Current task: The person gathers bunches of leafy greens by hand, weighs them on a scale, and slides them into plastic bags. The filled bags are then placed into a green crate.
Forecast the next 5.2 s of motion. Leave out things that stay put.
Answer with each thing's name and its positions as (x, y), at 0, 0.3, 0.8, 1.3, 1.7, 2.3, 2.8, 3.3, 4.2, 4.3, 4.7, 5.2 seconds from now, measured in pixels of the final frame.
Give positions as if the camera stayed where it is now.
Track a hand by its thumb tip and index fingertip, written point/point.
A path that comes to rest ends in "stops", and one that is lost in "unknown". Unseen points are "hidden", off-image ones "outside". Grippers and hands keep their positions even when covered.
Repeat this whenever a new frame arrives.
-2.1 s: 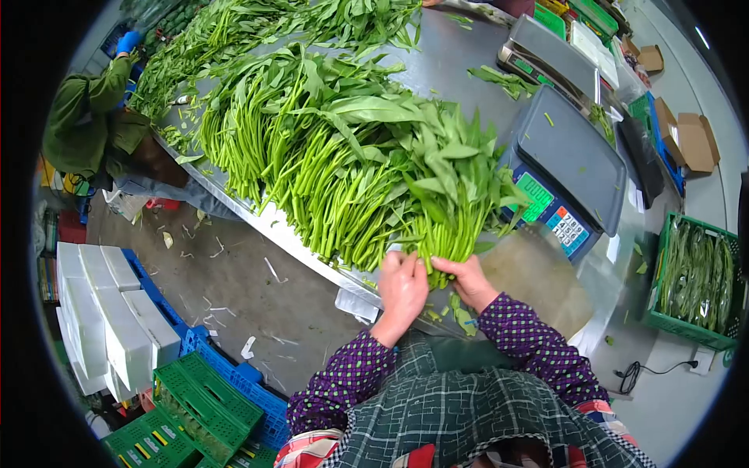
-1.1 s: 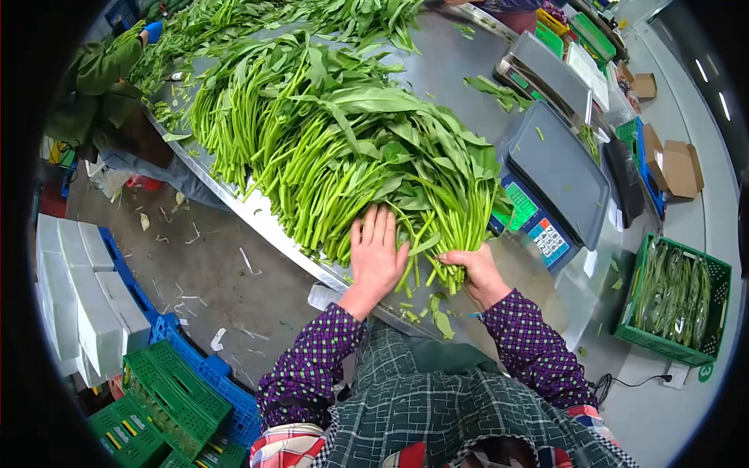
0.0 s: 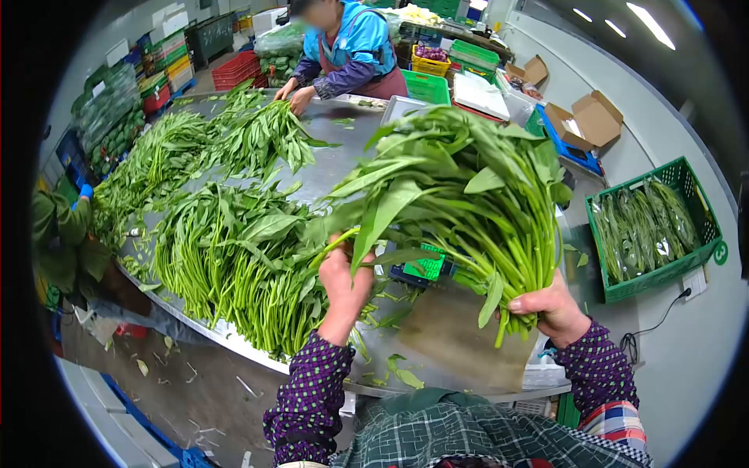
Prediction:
bunch of leafy greens: (486, 205) (484, 180) (470, 175) (461, 192) (461, 192) (461, 192) (461, 192) (461, 192) (461, 192) (466, 189) (506, 210) (535, 327)
translucent yellowish plastic sheet: (466, 333) (466, 333) (466, 333) (469, 336) (536, 286) (536, 320) stops
single leafy stalk: (342, 240) (335, 200) (325, 248) (339, 260) (367, 260) hidden hidden hidden hidden hidden hidden hidden
single leafy stalk: hidden hidden hidden hidden hidden (471, 207) (484, 149) (499, 182) stops
left hand: (366, 250)/(355, 234) (273, 212)/(295, 187) (256, 268)/(267, 248) (318, 298)/(315, 272) (378, 310)/(383, 290) (395, 359)/(406, 346) (446, 279)/(440, 257) (377, 318)/(383, 321) (451, 238)/(432, 243) (462, 201)/(447, 219) (514, 234)/(505, 242) (517, 301)/(533, 292)
right hand: (510, 303)/(505, 257) (521, 269)/(514, 223) (473, 217)/(474, 211) (503, 316)/(518, 289) (580, 317)/(578, 314) (500, 227)/(507, 226) (531, 196)/(539, 196) (504, 206)/(504, 184) (509, 207)/(509, 227) (488, 204)/(489, 224) (518, 241)/(512, 243) (545, 314)/(547, 291)

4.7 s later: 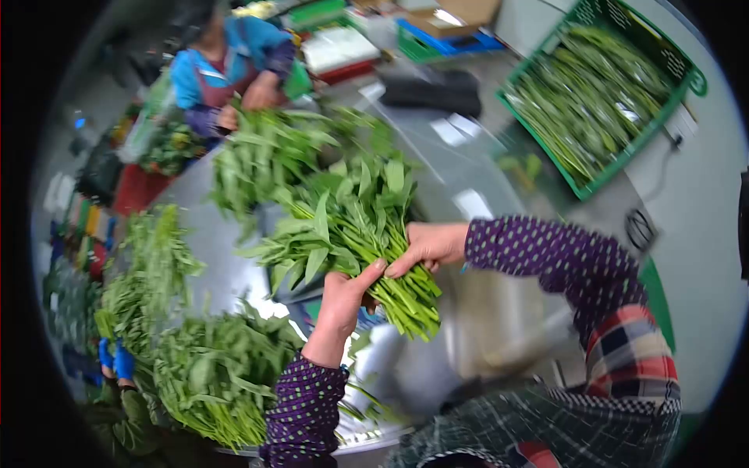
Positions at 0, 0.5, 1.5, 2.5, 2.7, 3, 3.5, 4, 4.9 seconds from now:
bunch of leafy greens: (355, 236) (499, 308) (512, 292) (514, 290) (512, 290) (517, 290) (514, 294) (508, 299) (513, 289)
left hand: (382, 262)/(383, 270) (464, 288)/(478, 266) (483, 269)/(464, 252) (510, 285)/(474, 254) (512, 284)/(470, 257) (513, 282)/(475, 255) (513, 281)/(473, 253) (509, 283)/(472, 259) (491, 259)/(464, 251)
right hand: (391, 271)/(390, 269) (510, 276)/(496, 254) (519, 230)/(519, 233) (486, 256)/(483, 247) (487, 245)/(484, 242) (424, 184)/(425, 165) (399, 208)/(399, 206) (398, 250)/(395, 245) (485, 213)/(485, 207)

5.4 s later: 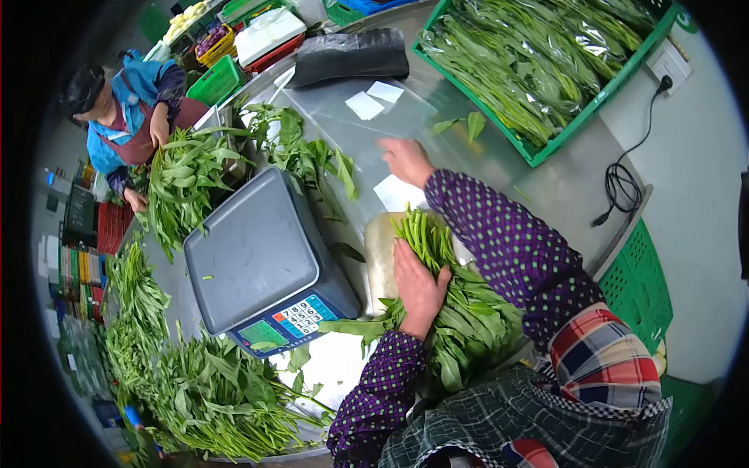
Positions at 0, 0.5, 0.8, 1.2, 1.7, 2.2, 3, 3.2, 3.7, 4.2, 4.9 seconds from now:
bunch of leafy greens: (451, 298) (437, 300) (428, 320) (442, 331) (559, 364) (525, 378) (471, 359) (453, 368) (439, 382) (421, 434) outside
translucent yellowish plastic sheet: (415, 271) (441, 274) (424, 297) (420, 300) (549, 352) (510, 363) (455, 333) (439, 334) (432, 337) (404, 260) (432, 300)
clear plastic bag: hidden hidden hidden hidden (438, 284) (439, 270) (435, 275) (439, 321) (438, 359) (420, 414) (428, 467)
left hand: (445, 269)/(402, 241) (390, 288)/(373, 290) (393, 314)/(409, 313) (457, 347)/(387, 321) (445, 325)/(430, 292) (452, 298)/(451, 295) (423, 327)/(419, 322) (400, 357)/(395, 350) (400, 404)/(416, 387) (335, 453)/(247, 392) (387, 465)/(383, 457)
right hand: (379, 158)/(375, 144) (494, 212)/(489, 206) (452, 281)/(450, 256) (420, 340)/(446, 262) (557, 363)/(583, 326) (518, 389)/(544, 340) (458, 352)/(485, 304) (474, 339)/(475, 314) (479, 399)/(474, 385) (544, 406)/(555, 363) outside

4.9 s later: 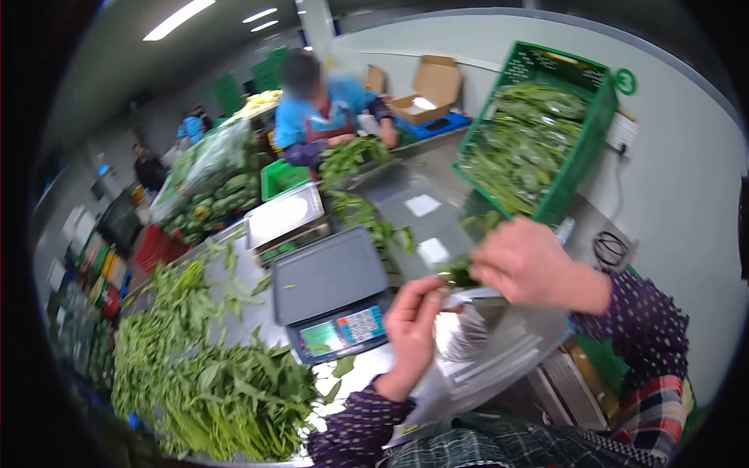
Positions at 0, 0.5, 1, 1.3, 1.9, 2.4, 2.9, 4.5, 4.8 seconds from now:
bunch of leafy greens: (459, 292) (495, 296) (470, 323) (472, 346) (473, 343) (476, 370) (474, 366) (497, 340) (476, 295)
translucent yellowish plastic sheet: (459, 307) (521, 278) (549, 121) (481, 202) (458, 232) stops
clear plastic bag: (459, 316) (500, 300) (471, 331) (473, 346) (476, 352) (479, 378) (476, 375) (495, 338) (474, 295)
left hand: (438, 294)/(438, 280) (483, 328)/(485, 313) (498, 318)/(474, 316) (467, 284)/(447, 286) (461, 439)/(469, 433) (457, 460)/(466, 451) (454, 454)/(453, 453) (472, 393)/(467, 374) (478, 318)/(486, 315)
right hand: (480, 275)/(495, 266) (527, 292)/(541, 284) (591, 278)/(596, 181) (552, 302)/(548, 282) (542, 389)/(544, 380) (503, 441)/(505, 432) (515, 464)/(516, 458) (529, 289)/(520, 289) (488, 363)/(534, 321)

